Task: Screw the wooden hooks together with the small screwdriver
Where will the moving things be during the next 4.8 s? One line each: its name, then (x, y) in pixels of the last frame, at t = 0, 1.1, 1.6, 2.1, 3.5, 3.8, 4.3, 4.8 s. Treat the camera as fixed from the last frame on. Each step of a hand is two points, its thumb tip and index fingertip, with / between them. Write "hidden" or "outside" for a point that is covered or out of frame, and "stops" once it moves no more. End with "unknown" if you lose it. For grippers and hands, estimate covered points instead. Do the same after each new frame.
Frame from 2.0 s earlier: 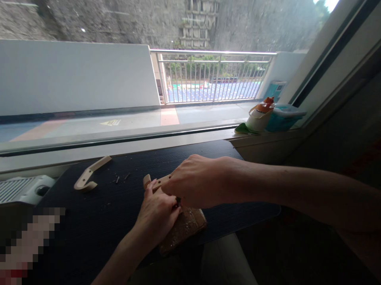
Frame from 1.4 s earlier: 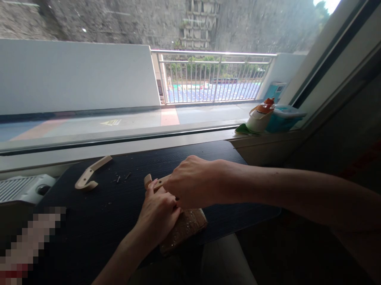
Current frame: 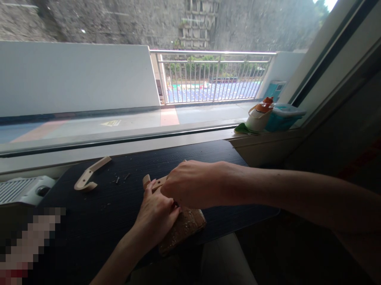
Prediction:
left hand: (178, 204)/(180, 207) (179, 202)/(179, 205) (177, 203)/(179, 206) (177, 203)/(182, 203) (178, 202)/(178, 207) (176, 203)/(182, 198) (149, 204)/(153, 196) (155, 220)/(160, 210)
right hand: (180, 194)/(177, 199) (183, 195)/(180, 199) (176, 194)/(174, 192) (175, 193)/(178, 198) (180, 194)/(172, 195) (170, 193)/(169, 192) (169, 194)/(173, 193) (171, 193)/(174, 191)

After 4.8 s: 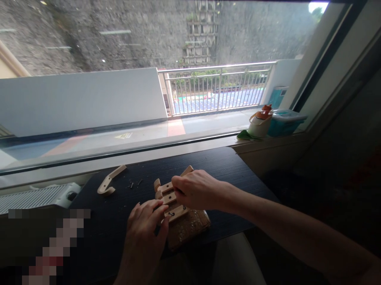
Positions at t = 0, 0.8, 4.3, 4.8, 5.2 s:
left hand: (164, 216)/(168, 209) (181, 208)/(185, 209) unknown
right hand: (178, 191)/(180, 191) (179, 190)/(180, 191) (176, 200)/(182, 199) (175, 197)/(180, 198) (181, 198)/(184, 197)

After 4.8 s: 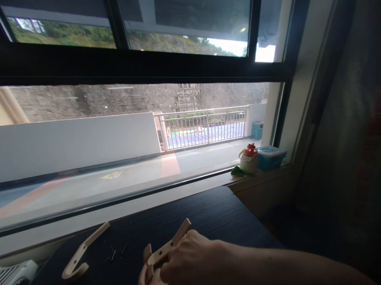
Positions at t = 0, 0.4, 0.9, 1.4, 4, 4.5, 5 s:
small screwdriver: hidden hidden (183, 275) (185, 276) (170, 284) hidden hidden
right hand: (172, 277)/(179, 277) (181, 279)/(184, 276) (186, 278)/(192, 277) (191, 278)/(196, 278) outside unknown

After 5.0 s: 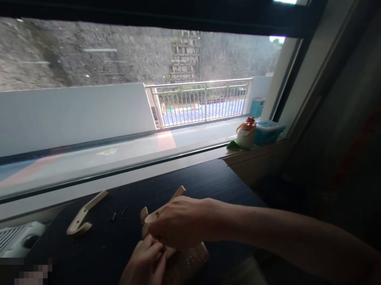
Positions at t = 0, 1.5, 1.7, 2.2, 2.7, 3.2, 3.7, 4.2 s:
left hand: (162, 250)/(167, 252) (161, 250)/(173, 246) (160, 250)/(172, 249) (162, 250)/(171, 244) (162, 250)/(169, 251) (161, 251)/(168, 252) (164, 251)/(170, 246) (160, 251)/(167, 254)
right hand: (166, 237)/(168, 241) (162, 238)/(160, 241) (160, 239)/(158, 240) (161, 237)/(161, 240) (165, 240)/(162, 245) (165, 239)/(162, 246) (160, 240)/(162, 241) (165, 240)/(163, 249)

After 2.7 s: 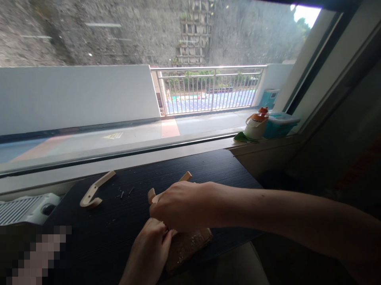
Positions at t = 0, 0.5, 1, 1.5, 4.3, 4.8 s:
right hand: (173, 220)/(170, 224) (173, 218)/(170, 225) (169, 219)/(169, 220) (173, 219)/(171, 227) (166, 228)/(174, 229) (166, 218)/(168, 220)

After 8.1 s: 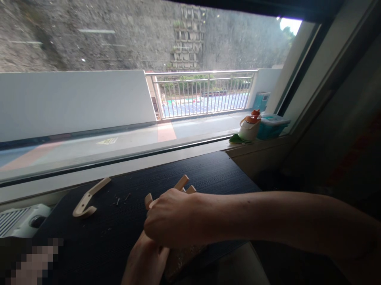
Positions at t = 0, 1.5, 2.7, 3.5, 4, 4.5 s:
left hand: (165, 232)/(172, 218) (169, 230)/(166, 220) (165, 232)/(174, 230) unknown
right hand: (164, 229)/(165, 235) (160, 224)/(165, 226) (167, 226)/(165, 226) (158, 234)/(162, 229) (156, 226)/(162, 227) (160, 239)/(166, 235)

